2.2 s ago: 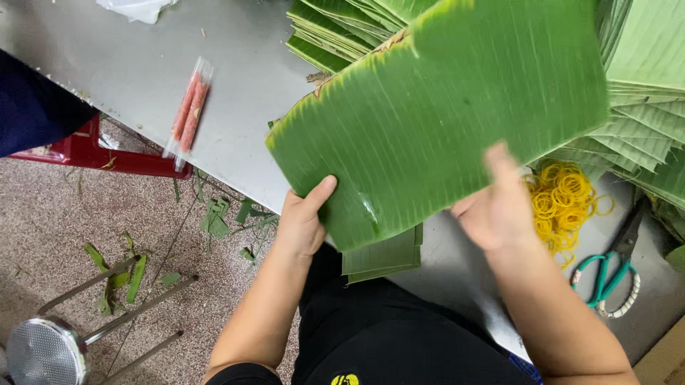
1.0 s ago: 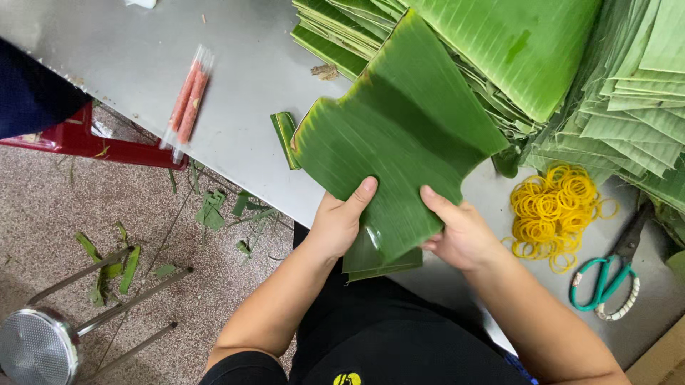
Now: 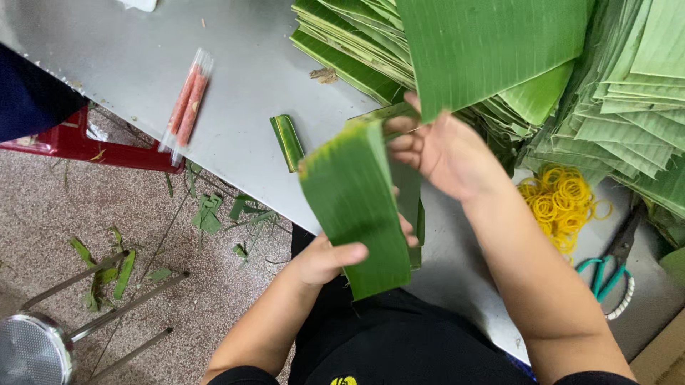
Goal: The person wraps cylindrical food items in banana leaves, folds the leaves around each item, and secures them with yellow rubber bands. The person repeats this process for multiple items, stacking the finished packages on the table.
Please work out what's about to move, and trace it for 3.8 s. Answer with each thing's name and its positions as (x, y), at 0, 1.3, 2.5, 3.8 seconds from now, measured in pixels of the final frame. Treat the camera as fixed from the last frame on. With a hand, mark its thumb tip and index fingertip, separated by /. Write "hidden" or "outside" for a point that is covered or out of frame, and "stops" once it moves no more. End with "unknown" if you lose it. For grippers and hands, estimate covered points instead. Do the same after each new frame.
banana leaf piece forming a wrapper: (359, 209) (393, 225) (376, 203) (380, 201)
pink sausage stick in clear plastic: (182, 99) (182, 99) (347, 218) hidden
left hand: (362, 252)/(390, 192) (379, 239)/(382, 211) (341, 218)/(346, 200) (374, 239)/(373, 222)
right hand: (441, 103)/(407, 98) (407, 223)/(401, 204) (386, 240)/(376, 222) (393, 237)/(391, 222)

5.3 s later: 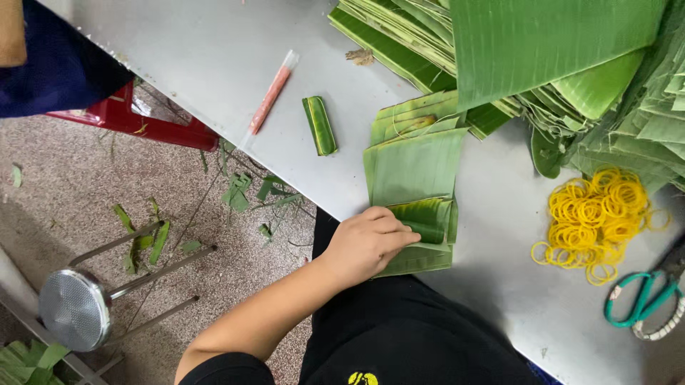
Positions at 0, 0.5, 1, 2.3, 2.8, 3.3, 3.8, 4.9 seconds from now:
banana leaf piece forming a wrapper: (417, 221) (418, 219) (421, 218) (410, 202) (407, 166) (420, 223) (435, 217) (437, 260)
left hand: (403, 246)/(417, 237) (403, 243)/(416, 234) (410, 228)/(411, 219) (402, 215)/(404, 196) (404, 183)/(407, 142) (433, 233)/(440, 201) (431, 261)/(435, 177) (425, 253)/(460, 225)

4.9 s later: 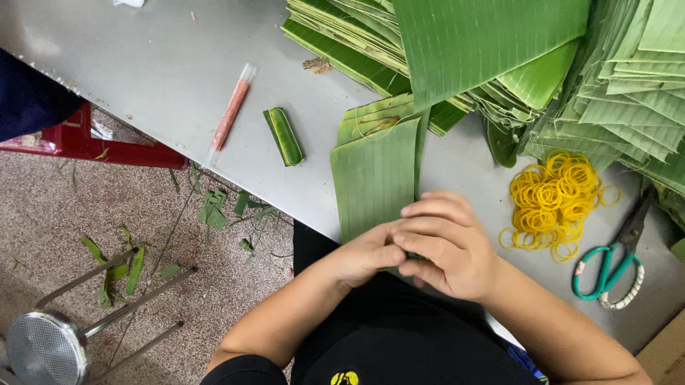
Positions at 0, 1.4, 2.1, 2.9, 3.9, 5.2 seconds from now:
banana leaf piece forming a wrapper: (412, 257) (426, 233) (419, 227) (421, 235) (386, 196) (407, 245)
yellow rubber band: (608, 195) (608, 195) (611, 185) (590, 187) (392, 228) (424, 245)
left hand: (399, 251)/(434, 218) (429, 277)/(412, 191) (422, 270)/(404, 188) (425, 278)/(409, 194) (396, 241)/(379, 165) (411, 294)/(418, 198)
right hand: (395, 265)/(395, 236) (490, 214)/(547, 166) (607, 190)/(615, 182) (599, 185)/(612, 189) (414, 265)/(412, 260) (427, 236)/(408, 212)

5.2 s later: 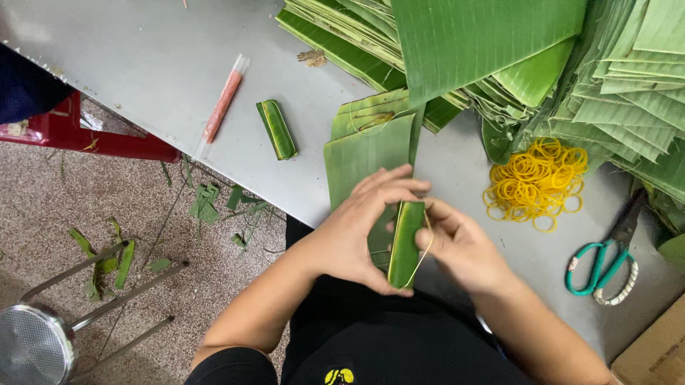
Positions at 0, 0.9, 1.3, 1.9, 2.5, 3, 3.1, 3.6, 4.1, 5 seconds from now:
large banana leaf with yellowed edge: (482, 41) (526, 24) (416, 93) (407, 120) (402, 120) (413, 129) (407, 132) (515, 118) (384, 162) (384, 154)
banana leaf piece forming a wrapper: (406, 244) (263, 132) stops
narrow banana leaf strips: hidden hidden hidden hidden hidden hidden hidden (190, 149) (300, 90) (317, 153)
left hand: (408, 293)/(418, 197) (275, 172)/(239, 117) (345, 144)/(358, 126) (337, 139)/(350, 133) (344, 158)/(350, 137) (342, 168)/(355, 149) (345, 167)/(361, 152) (198, 136)/(209, 141) (357, 172)/(356, 149) (344, 175)/(330, 147)
right hand: (426, 235)/(406, 211) (496, 79)/(504, 32) (502, 140)/(502, 123) (447, 183)/(447, 178) (446, 195)/(450, 178) (453, 196)/(453, 176) (450, 198)/(445, 185) (504, 187)/(483, 198) (442, 215)/(446, 198) (395, 207)/(402, 211)

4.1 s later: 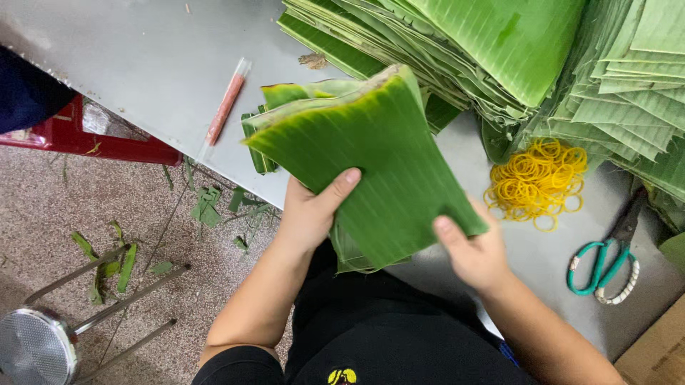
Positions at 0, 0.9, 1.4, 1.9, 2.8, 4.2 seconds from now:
large banana leaf with yellowed edge: (380, 166) (379, 157) (388, 156) (391, 151) (390, 207) (390, 207)
narrow banana leaf strips: (294, 96) (314, 158) (317, 157) (327, 169) (373, 152) (378, 128)
left hand: (353, 176)/(351, 153) (341, 179)/(326, 152) (345, 184)/(326, 154) (356, 196)/(352, 185) (373, 160)/(388, 159) (386, 159)/(391, 149)
right hand: (439, 217)/(443, 200) (392, 210)/(399, 214) (363, 227)/(376, 186) (370, 209)/(379, 192) (414, 236)/(427, 216) (331, 365)/(304, 318)

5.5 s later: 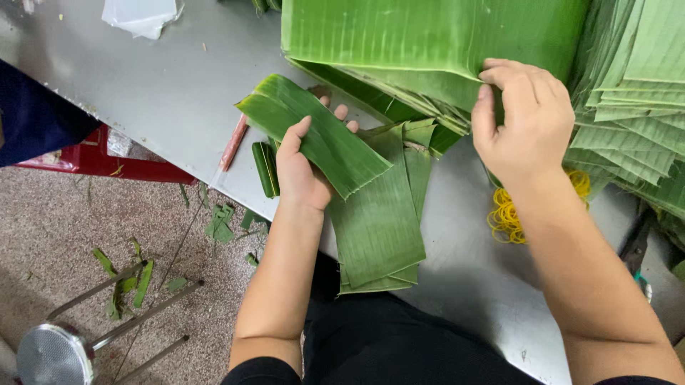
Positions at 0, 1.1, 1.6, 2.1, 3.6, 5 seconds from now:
pink sausage stick in clear plastic: (233, 144) (233, 144) (233, 144) (233, 144) (233, 144) (219, 124)
narrow banana leaf strips: (316, 134) hidden hidden (280, 222) (357, 221) (365, 193)
large bright green banana leaf: (433, 37) (417, 97) (406, 97) (459, 58) (444, 62) (444, 62)
left hand: (304, 121)/(326, 102) (305, 137)/(330, 126) (301, 147)/(316, 136) (243, 201)/(249, 153) (341, 196)/(357, 187) (233, 138)/(219, 122)
right hand: (490, 90)/(488, 83) (459, 145)/(427, 126) (470, 132)/(446, 119) (408, 155)/(430, 82) (559, 146)/(540, 145) (370, 249)/(350, 228)

